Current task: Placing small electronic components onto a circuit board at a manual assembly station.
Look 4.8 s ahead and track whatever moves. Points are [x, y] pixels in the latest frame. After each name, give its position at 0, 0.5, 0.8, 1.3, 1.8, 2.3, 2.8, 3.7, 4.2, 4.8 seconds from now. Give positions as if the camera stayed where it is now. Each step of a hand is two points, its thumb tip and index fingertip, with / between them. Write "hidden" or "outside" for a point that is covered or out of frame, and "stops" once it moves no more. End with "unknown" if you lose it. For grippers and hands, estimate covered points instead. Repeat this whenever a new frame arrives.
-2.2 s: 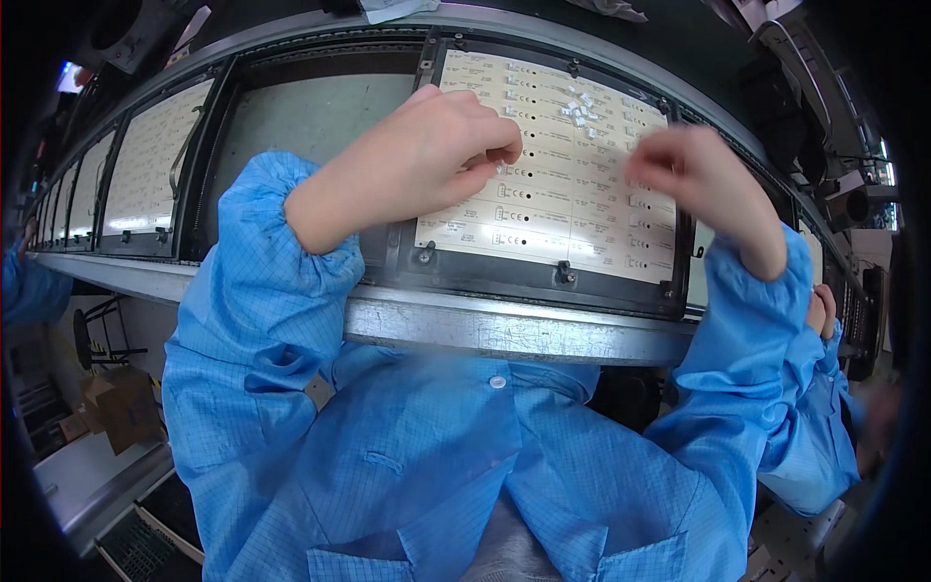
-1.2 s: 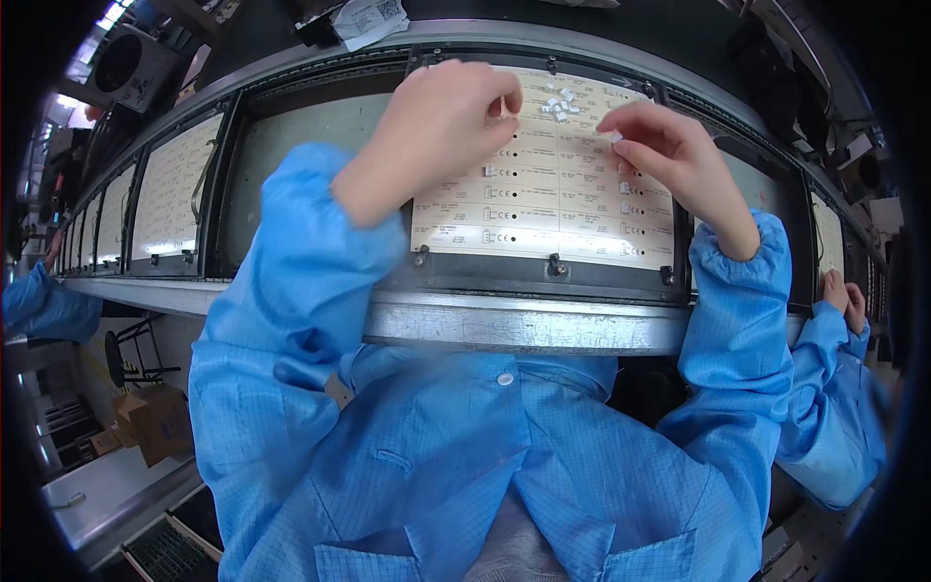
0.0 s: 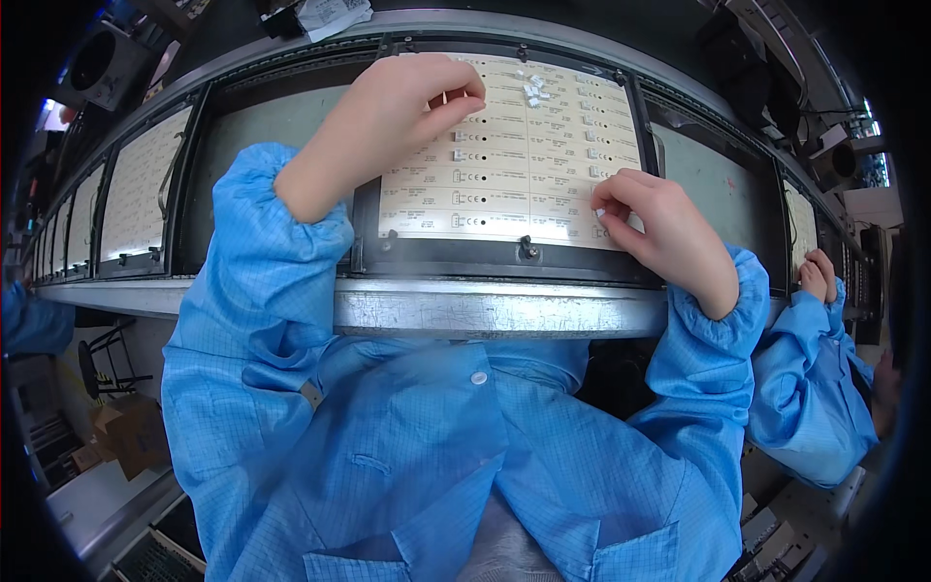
small white connector: hidden hidden hidden hidden [564, 90] [611, 149] [611, 230] hidden hidden hidden
small white connector: hidden hidden hidden hidden hidden hidden [541, 92] [479, 174] hidden hidden
left hand: [475, 105]/[474, 96] [462, 125]/[474, 115] [449, 174]/[463, 166] [433, 184]/[443, 178] [439, 180]/[450, 175] [517, 98]/[523, 85] [528, 87]/[526, 86] [466, 193]/[479, 178] [468, 201]/[469, 192] [478, 192]/[481, 184]
right hand: [607, 219]/[600, 205] [607, 214]/[609, 206] [581, 170]/[591, 152] [551, 92]/[556, 87] [580, 93]/[573, 88] [614, 156]/[607, 147] [626, 236]/[617, 222] [606, 205]/[613, 176] [548, 94]/[565, 89] [559, 124]/[558, 108]

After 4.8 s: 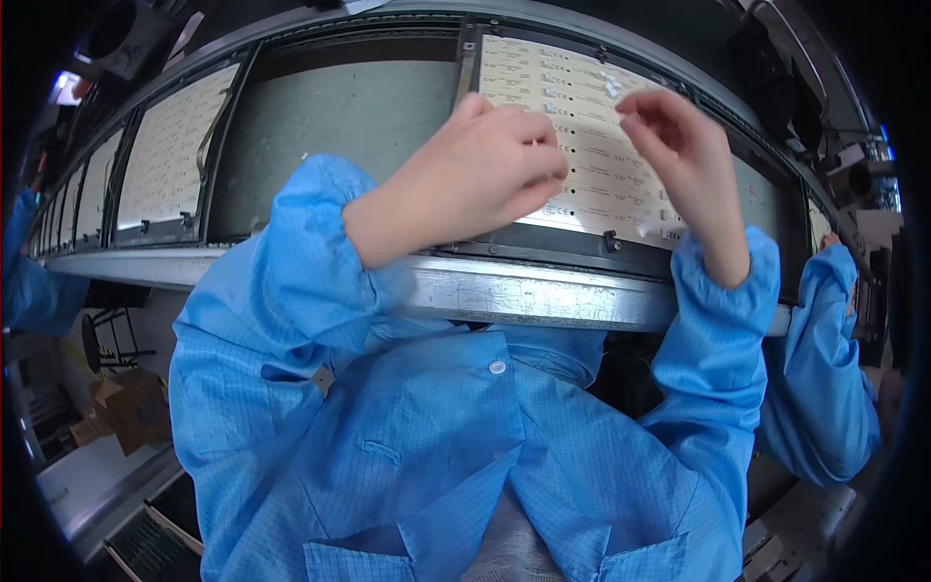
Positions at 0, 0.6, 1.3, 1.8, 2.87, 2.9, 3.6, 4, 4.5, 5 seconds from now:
cream circuit board in black carrier: [601, 143] [601, 143] [601, 143] [589, 109] [391, 50] [345, 54] [244, 73] stops
cream circuit board in black carrier: [96, 186] [96, 186] [96, 186] [98, 183] [91, 183] [88, 186] [81, 188] [77, 188] [70, 184] [70, 184]
left hand: [546, 181]/[549, 173] [535, 140]/[539, 135] [447, 104]/[456, 84] [110, 206]/[99, 214] [118, 193]/[110, 204] [118, 195]/[110, 204] [104, 222]/[103, 208] [100, 220]/[100, 209] [193, 6]/outside [218, 8]/[216, 4]
right hand: [624, 126]/[622, 110] [575, 216]/[576, 203] [576, 210]/[582, 174] [452, 217]/[470, 182] [345, 112]/[329, 106] [324, 114]/[307, 109] [199, 118]/[186, 115] [196, 118]/[185, 116] [206, 132]/[197, 127] [218, 136]/[203, 118]

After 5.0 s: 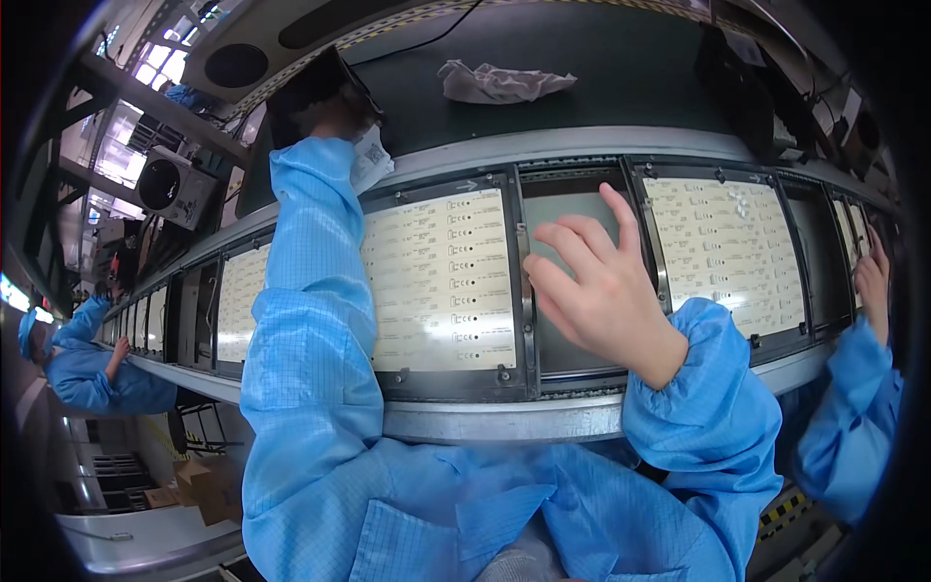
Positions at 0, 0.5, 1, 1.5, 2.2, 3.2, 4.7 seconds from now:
cream circuit board in black carrier: [242, 303] [242, 303] [242, 303] [242, 303] [255, 306] [264, 289] [264, 289]
handful of small white connectors: hidden hidden [404, 273] [386, 279] stops
left hand: [367, 113]/[357, 108] [310, 94]/[292, 98] [424, 273]/[406, 263] [357, 276]/[361, 226] [301, 352]/[283, 325] [398, 248]/[405, 241] [389, 207]/[394, 200]
right hand: [547, 286]/[540, 268] [533, 304]/[520, 281] [520, 309]/[511, 297] [519, 293]/[512, 284] [499, 312]/[503, 306] [443, 248]/[437, 243] [485, 184]/[480, 181]

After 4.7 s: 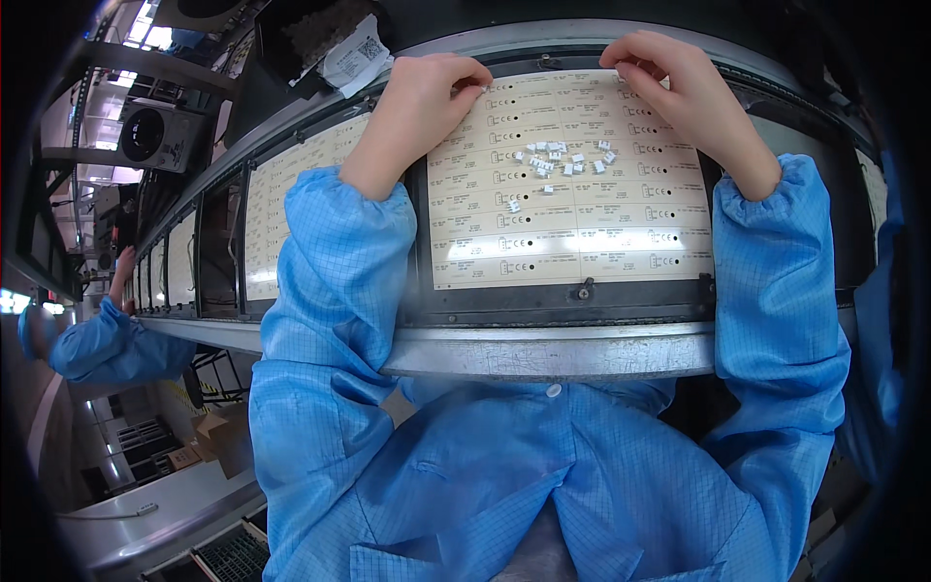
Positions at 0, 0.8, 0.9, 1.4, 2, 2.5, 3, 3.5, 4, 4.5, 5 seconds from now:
cream circuit board in black carrier: [570, 180] [570, 180] [550, 175] [546, 184] [561, 183] stops
small white connector: hidden hidden hidden hidden hidden [645, 80] [627, 73] hidden hidden hidden hidden
small white connector: hidden hidden hidden hidden hidden hidden [491, 143] [475, 126] [474, 92] [492, 102] hidden
left hand: [479, 86]/[484, 78] [485, 164]/[464, 127] [500, 174]/[461, 127] [485, 132]/[461, 124] [477, 147]/[479, 142] [502, 163]/[511, 148] [486, 146]/[488, 138] [467, 131]/[474, 122] [472, 99]/[478, 90] [482, 104]/[487, 97] [490, 102]/[489, 92]
right hand: [625, 67]/[613, 62] [579, 65]/[568, 49] [579, 65]/[570, 54] [692, 46]/[678, 40] [684, 67]/[674, 57] [652, 87]/[637, 74] [634, 74]/[628, 68] [626, 87]/[622, 75] [612, 137]/[613, 128] [617, 125]/[615, 113] [619, 147]/[611, 134]

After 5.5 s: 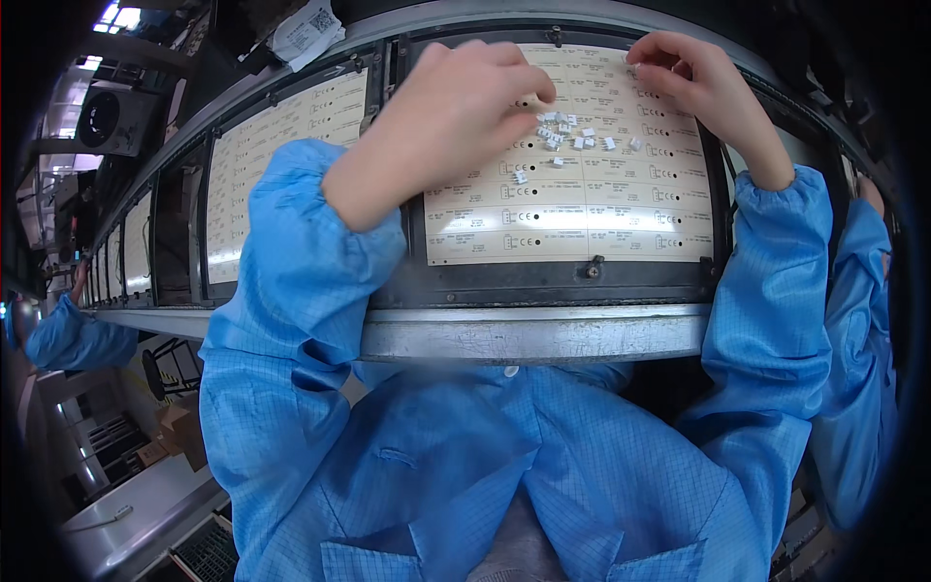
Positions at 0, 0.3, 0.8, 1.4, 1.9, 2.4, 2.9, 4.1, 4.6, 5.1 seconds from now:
small white connector: hidden [528, 96] [500, 66] [493, 72] [505, 83] [498, 85] hidden hidden hidden hidden
left hand: [530, 107]/[533, 90] [530, 102]/[525, 92] [492, 72]/[498, 60] [481, 73]/[493, 67] [489, 75]/[498, 69] [486, 78]/[494, 74] [484, 77]/[491, 63] [266, 22]/[262, 29] [283, 15]/[280, 12] [249, 16]/[242, 22]
right hand: [643, 71]/[634, 61] [644, 71]/[632, 60] [644, 73]/[635, 66] [643, 70]/[640, 63] [639, 70]/[634, 61] [595, 94]/[587, 83] [586, 110]/[578, 100] [491, 96]/[479, 89] [502, 94]/[491, 88] [490, 104]/[483, 101]

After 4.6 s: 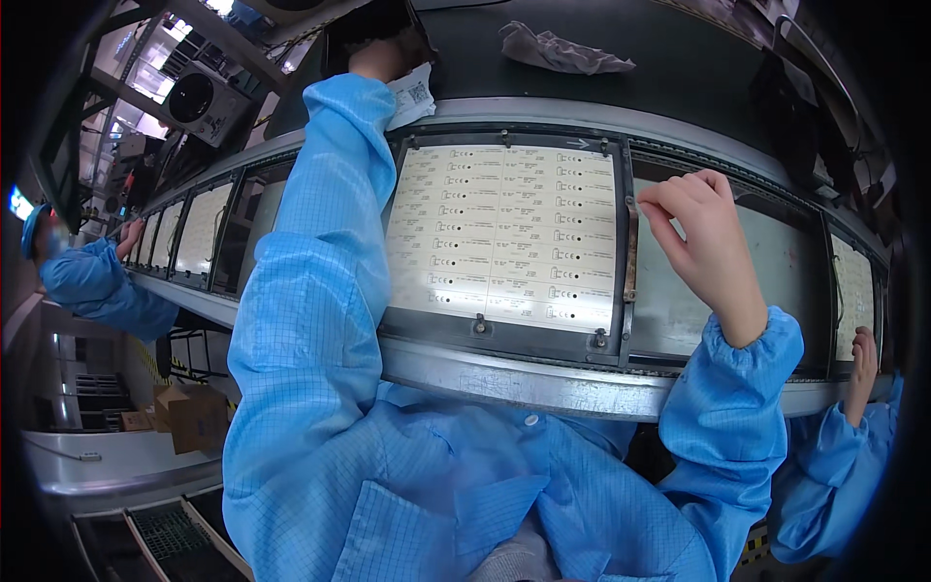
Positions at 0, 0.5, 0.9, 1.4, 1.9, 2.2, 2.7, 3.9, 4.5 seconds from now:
left hand: [415, 53]/[409, 48] [385, 42]/[373, 46] [531, 210]/[509, 193] [489, 167]/[504, 150] [484, 162]/[496, 147] [478, 159]/[478, 148] [461, 162]/[453, 151] [443, 141]/[448, 132] [457, 143]/[464, 134]
right hand: [651, 207]/[645, 201] [640, 212]/[635, 208] [628, 210]/[624, 205] [550, 198]/[551, 182] [531, 178]/[533, 167] [563, 167]/[563, 162] [596, 138]/[589, 132] [599, 146]/[599, 142] [554, 164]/[553, 153]

